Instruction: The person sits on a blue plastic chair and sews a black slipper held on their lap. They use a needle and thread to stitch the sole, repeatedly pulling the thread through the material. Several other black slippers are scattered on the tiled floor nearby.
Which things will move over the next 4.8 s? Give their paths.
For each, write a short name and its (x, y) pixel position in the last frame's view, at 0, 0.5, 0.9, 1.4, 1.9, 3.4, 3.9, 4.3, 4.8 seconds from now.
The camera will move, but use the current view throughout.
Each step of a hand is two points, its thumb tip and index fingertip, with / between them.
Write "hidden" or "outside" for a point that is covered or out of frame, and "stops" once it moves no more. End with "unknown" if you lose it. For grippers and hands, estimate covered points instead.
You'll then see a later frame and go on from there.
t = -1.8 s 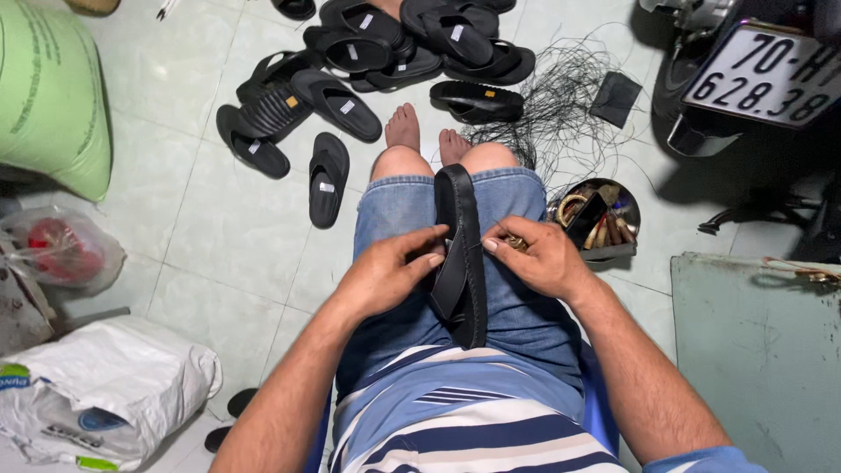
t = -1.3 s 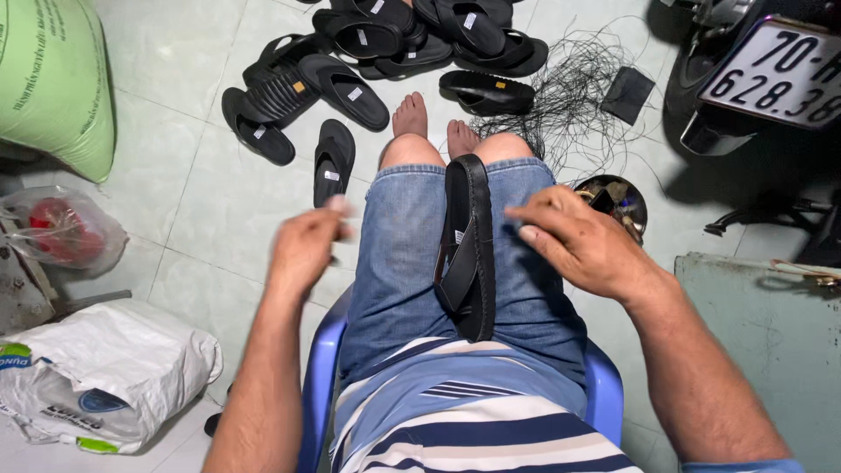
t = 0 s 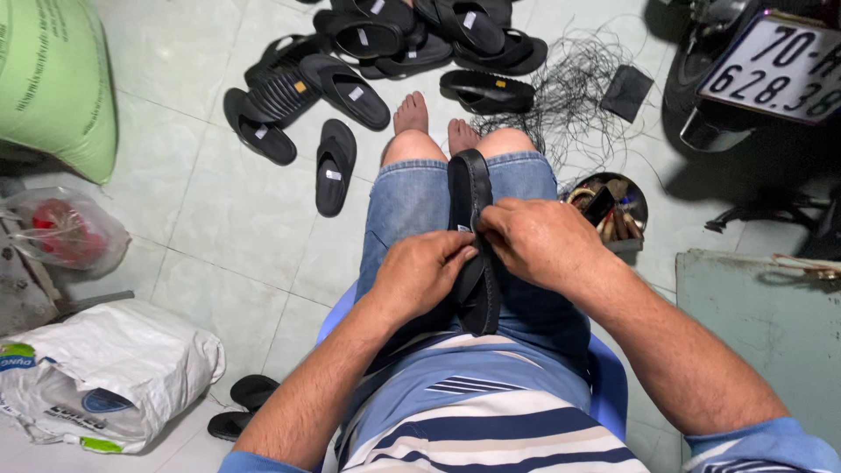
wooden-handled sewing awl: (486, 233) (488, 234) (492, 234) (543, 235) (501, 237) (530, 238) (496, 232) stops
black sewing thread: hidden hidden hidden (516, 231) (482, 233) (491, 233) (488, 234) stops
left hand: (470, 251)/(476, 240) (458, 239)/(464, 233) (452, 250)/(488, 213) (494, 241)/(496, 229) (481, 257)/(484, 249) (430, 247)/(468, 216) (451, 248)/(456, 217) (468, 249)/(467, 237) (486, 249)/(490, 237)
right hand: (488, 237)/(488, 234) (489, 238)/(485, 232) (500, 248)/(486, 231) (537, 244)/(519, 206) (503, 241)/(509, 233) (503, 239)/(497, 231) (514, 240)/(496, 232) (515, 237)/(493, 228) (511, 234)/(495, 229)

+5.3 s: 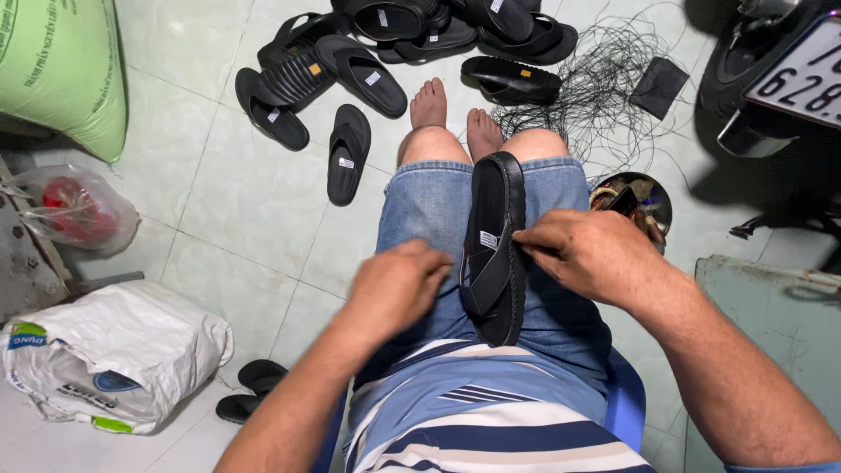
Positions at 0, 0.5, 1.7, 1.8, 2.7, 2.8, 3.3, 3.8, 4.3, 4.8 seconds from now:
wooden-handled sewing awl: (523, 242) (526, 243) (533, 250) (564, 254) (558, 231) (557, 236) (663, 187) (523, 236) (515, 245) (515, 236)
black sewing thread: (463, 267) (484, 233) (510, 243) (523, 255) (522, 231) (516, 232) (561, 206) (540, 216) (518, 226) (495, 236)
left hand: (454, 269)/(460, 260) (480, 246)/(488, 217) (509, 270)/(511, 262) (505, 269)/(508, 263) (422, 216)/(440, 222) (467, 236)/(485, 213) (391, 217)/(397, 229) (498, 258)/(494, 229) (507, 250)/(508, 241) (476, 254)/(481, 248)
right hand: (528, 252)/(521, 246) (524, 248)/(517, 239) (529, 263)/(537, 257) (550, 255)/(548, 256) (531, 234)/(529, 227) (528, 234)/(526, 227) (639, 195)/(635, 171) (539, 245)/(521, 235) (532, 246)/(520, 246) (516, 243)/(512, 237)

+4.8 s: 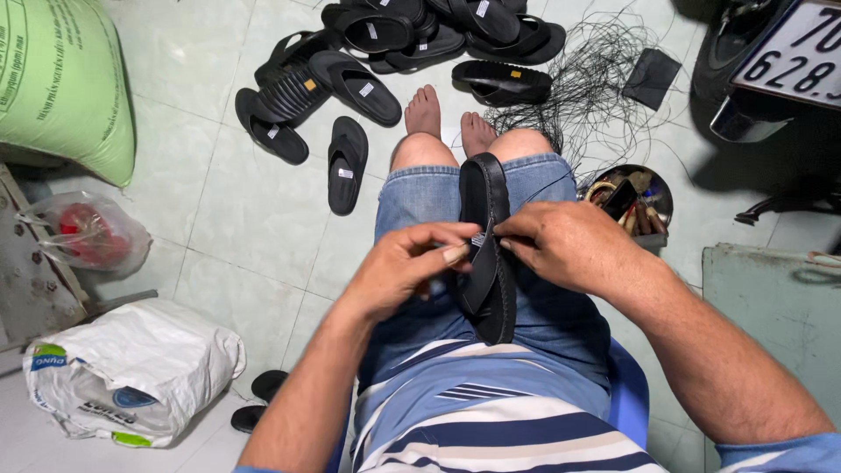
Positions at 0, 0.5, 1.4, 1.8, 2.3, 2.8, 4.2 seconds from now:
wooden-handled sewing awl: (502, 236) (525, 242) (515, 242) (817, 205) (538, 235) (544, 229) (512, 235)
black sewing thread: (480, 238) (486, 239) (496, 241) (550, 236) (509, 237) (504, 228) hidden
left hand: (462, 256)/(468, 250) (459, 254)/(501, 219) (496, 265)/(499, 258) (491, 265)/(497, 258) (459, 253)/(464, 247) (471, 257)/(487, 232) (503, 253)/(504, 239)
right hand: (502, 243)/(500, 237) (547, 247)/(516, 229) (520, 251)/(525, 243) (552, 242)/(550, 233) (518, 239)/(523, 228) (514, 227)/(514, 223) (531, 243)/(513, 234)

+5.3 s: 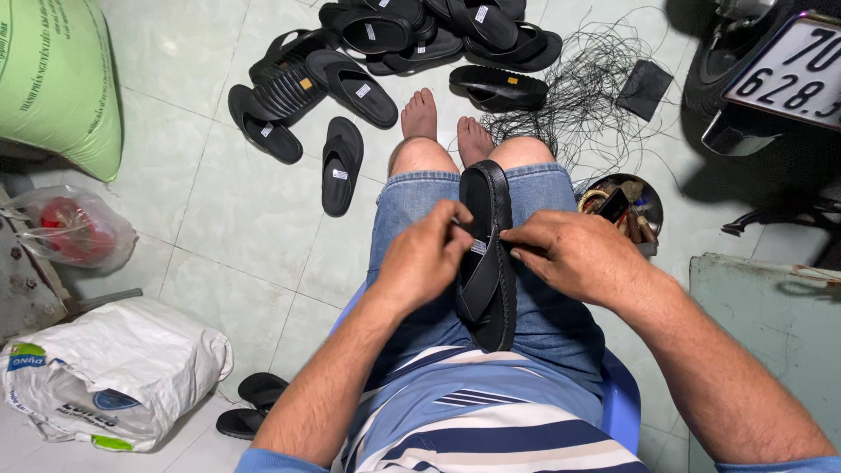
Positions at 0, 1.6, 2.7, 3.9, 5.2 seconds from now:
wooden-handled sewing awl: (511, 242) hidden (549, 236) (505, 236) (574, 228)
black sewing thread: (474, 234) hidden (508, 229) hidden (532, 227)
left hand: (472, 245)/(479, 222) (472, 259)/(482, 242) (464, 253)/(481, 229) (492, 256)/(493, 243) (492, 247)/(504, 217)

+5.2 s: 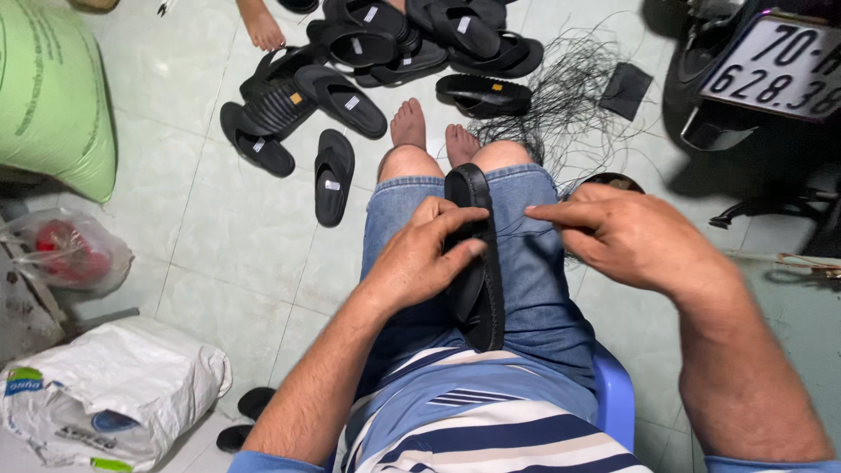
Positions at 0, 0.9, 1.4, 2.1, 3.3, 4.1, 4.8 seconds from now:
wooden-handled sewing awl: (555, 225) (528, 236) (524, 233) (524, 234) (495, 236) (495, 236) (534, 229)
black sewing thread: (515, 226) (492, 250) (489, 239) (486, 231) hidden (435, 256) (506, 232)
left hand: (476, 247)/(487, 217) (476, 256)/(476, 252) (443, 256)/(449, 244) (443, 252)/(473, 228) (488, 252)/(486, 240) (424, 259)/(430, 253) (456, 249)/(490, 214)
right hand: (569, 232)/(527, 213) (510, 237)/(519, 247) (520, 240)/(507, 213) (492, 233)/(489, 227) (518, 245)/(495, 237) (502, 245)/(493, 238) (554, 237)/(519, 216)

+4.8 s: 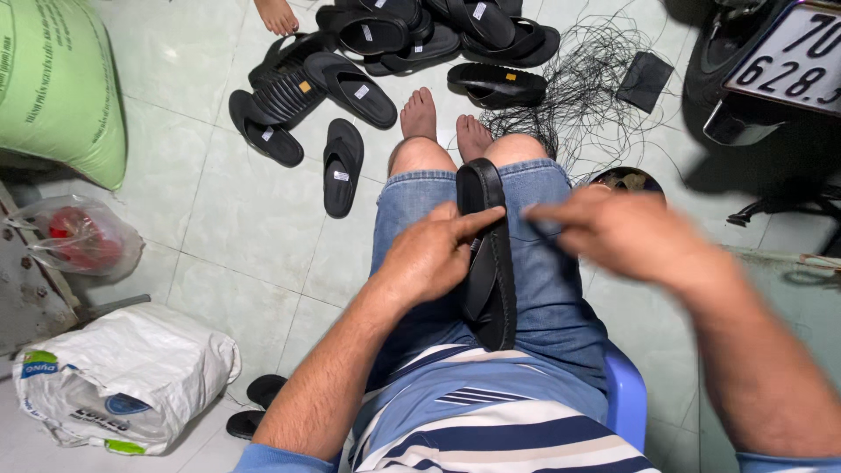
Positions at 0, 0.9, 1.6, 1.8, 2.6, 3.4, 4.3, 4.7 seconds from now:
wooden-handled sewing awl: (548, 227) (511, 231) (498, 231) (502, 229) (565, 220) (599, 252) (540, 226) (548, 221)
black sewing thread: (519, 230) (488, 237) (481, 236) (473, 231) (530, 219) (536, 235) (506, 226) (511, 224)
left hand: (467, 246)/(503, 211) (479, 250)/(472, 231) (476, 245)/(466, 233) (461, 239)/(445, 224) (510, 244)/(513, 214) (486, 253)/(490, 249) (463, 227)/(474, 206) (456, 247)/(478, 222)
right hand: (569, 237)/(533, 213) (533, 241)/(509, 230) (507, 236)/(507, 228) (510, 234)/(504, 227) (583, 230)/(541, 205) (562, 215)/(555, 216) (513, 220)/(511, 212) (520, 219)/(517, 209)

